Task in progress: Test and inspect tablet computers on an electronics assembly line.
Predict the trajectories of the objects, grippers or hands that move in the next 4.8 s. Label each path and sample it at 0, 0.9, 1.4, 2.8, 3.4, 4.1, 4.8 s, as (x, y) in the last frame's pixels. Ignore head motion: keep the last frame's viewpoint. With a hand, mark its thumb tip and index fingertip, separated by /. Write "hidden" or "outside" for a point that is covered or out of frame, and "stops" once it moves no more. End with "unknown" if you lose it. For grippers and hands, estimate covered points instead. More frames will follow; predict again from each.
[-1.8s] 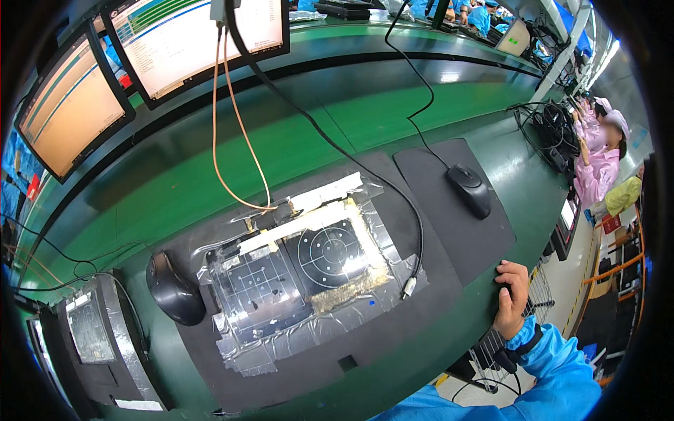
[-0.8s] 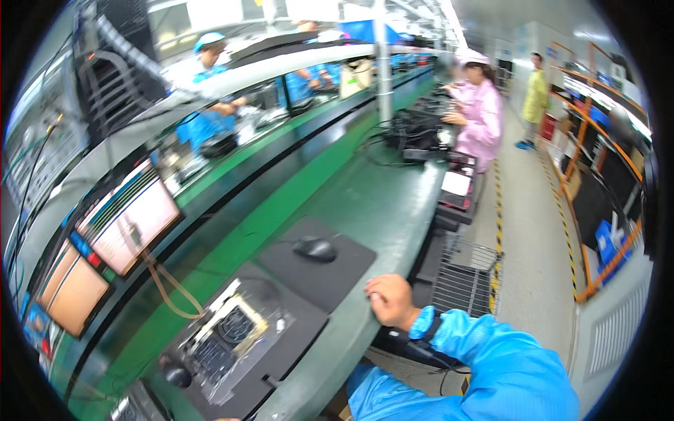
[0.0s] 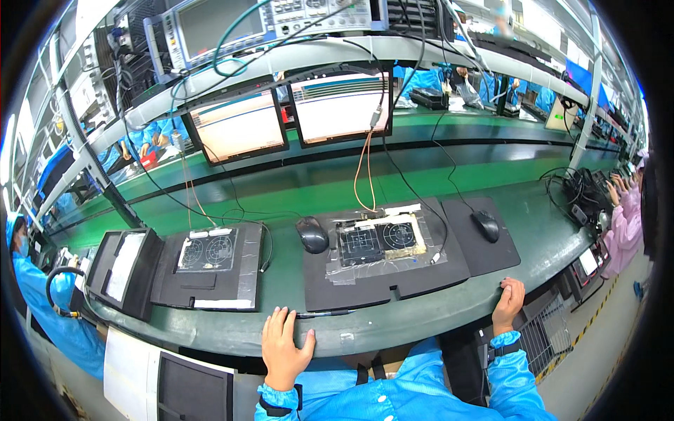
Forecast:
left hand: (308, 333)/(292, 312) (331, 318)/(308, 286) stops
right hand: (506, 286)/(504, 285) (389, 300)/(390, 277) stops

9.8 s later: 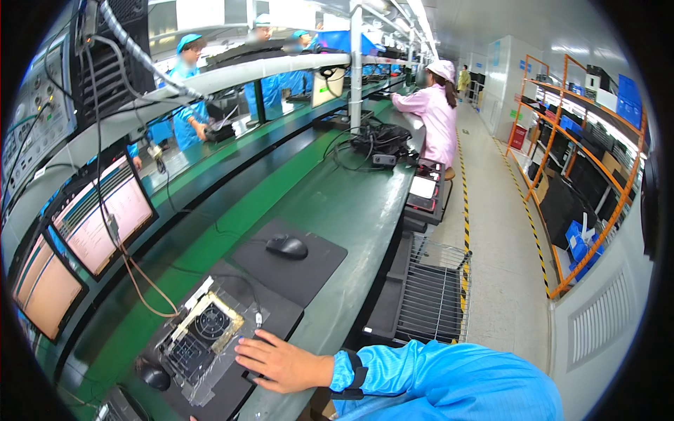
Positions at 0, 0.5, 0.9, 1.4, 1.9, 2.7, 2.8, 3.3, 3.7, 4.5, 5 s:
left hand: outside/(192, 417) outside/(198, 418) outside/(198, 416) outside/(198, 417) outside/(199, 416) outside/(200, 416) outside/(200, 417) outside/(198, 415) stops
right hand: (257, 379)/(237, 356) (266, 376)/(245, 357) (267, 375)/(247, 356) (266, 376)/(245, 356) (276, 289)/(267, 268) (293, 253)/(284, 237) (293, 254)/(283, 238) (260, 281)/(247, 258) (157, 387)/(137, 360) (159, 378)/(144, 360) (159, 379)/(144, 361)

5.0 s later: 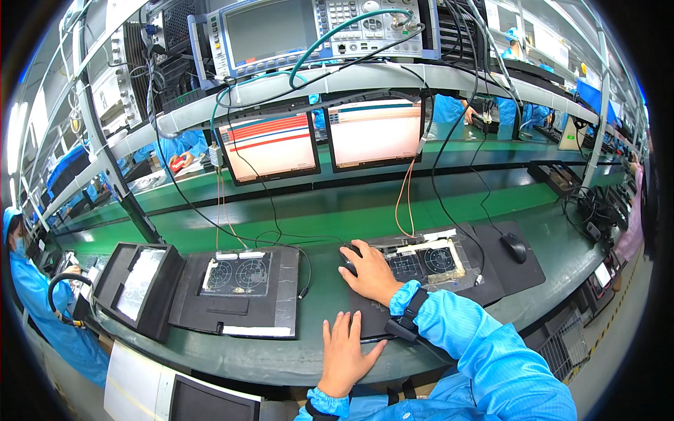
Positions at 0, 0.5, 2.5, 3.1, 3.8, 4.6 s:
black foam tray: (554, 177) (554, 177) (554, 177) (554, 177) (541, 176) (557, 262)
right hand: (343, 270)/(344, 250) (342, 271)/(343, 250) (344, 275)/(348, 245) (524, 215)/(525, 201) (525, 198)/(528, 192) (594, 288)/(592, 285)

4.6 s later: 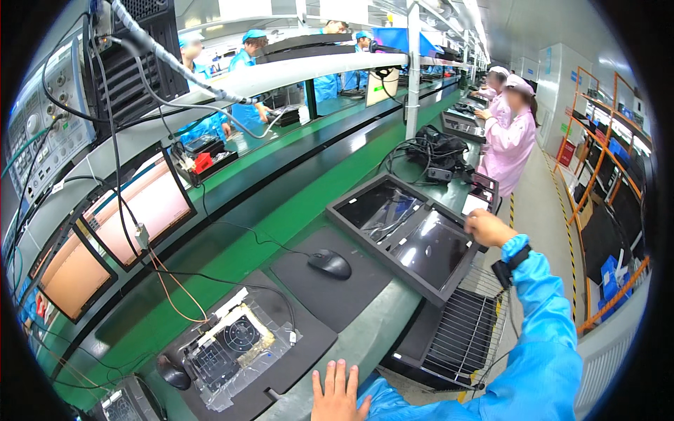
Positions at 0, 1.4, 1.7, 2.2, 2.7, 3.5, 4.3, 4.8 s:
black tablet: (378, 208) (196, 418) hidden hidden hidden outside (130, 419) (128, 420)
black USB cable with white plug: hidden hidden (169, 410) outside outside (147, 409) stops
left hand: (366, 403)/(354, 368) outside unknown
right hand: (472, 233)/(466, 231) outside (178, 408)/(166, 400) outside outside outside/(149, 409) outside (383, 262)/(397, 239)

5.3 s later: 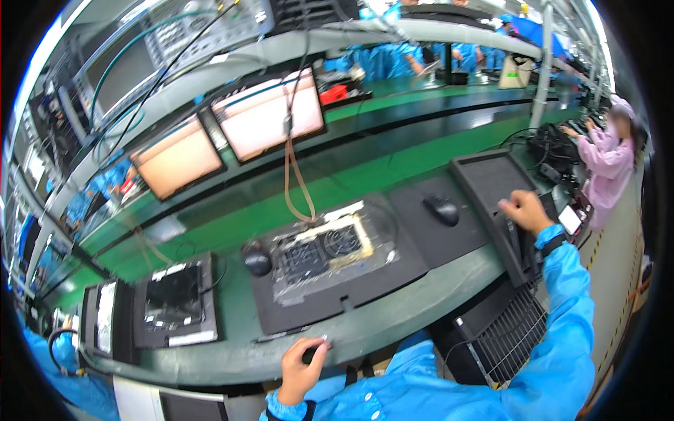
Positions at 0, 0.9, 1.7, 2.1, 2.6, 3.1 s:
black tablet: (518, 234) (255, 357) (234, 350) (239, 352) (243, 313) (329, 259)
black USB cable with white plug: (391, 256) (393, 258) (289, 344) (297, 349) (329, 304) (402, 225)
left hand: (326, 347)/(322, 341) (256, 380)/(255, 365) (230, 373)/(227, 360) (235, 373)/(231, 359) (258, 337)/(263, 318) (309, 306)/(286, 276)
right hand: (502, 206)/(516, 205) (399, 258)/(392, 247) (298, 351)/(292, 340) (305, 354)/(303, 346) (330, 314)/(324, 296) (393, 242)/(384, 241)

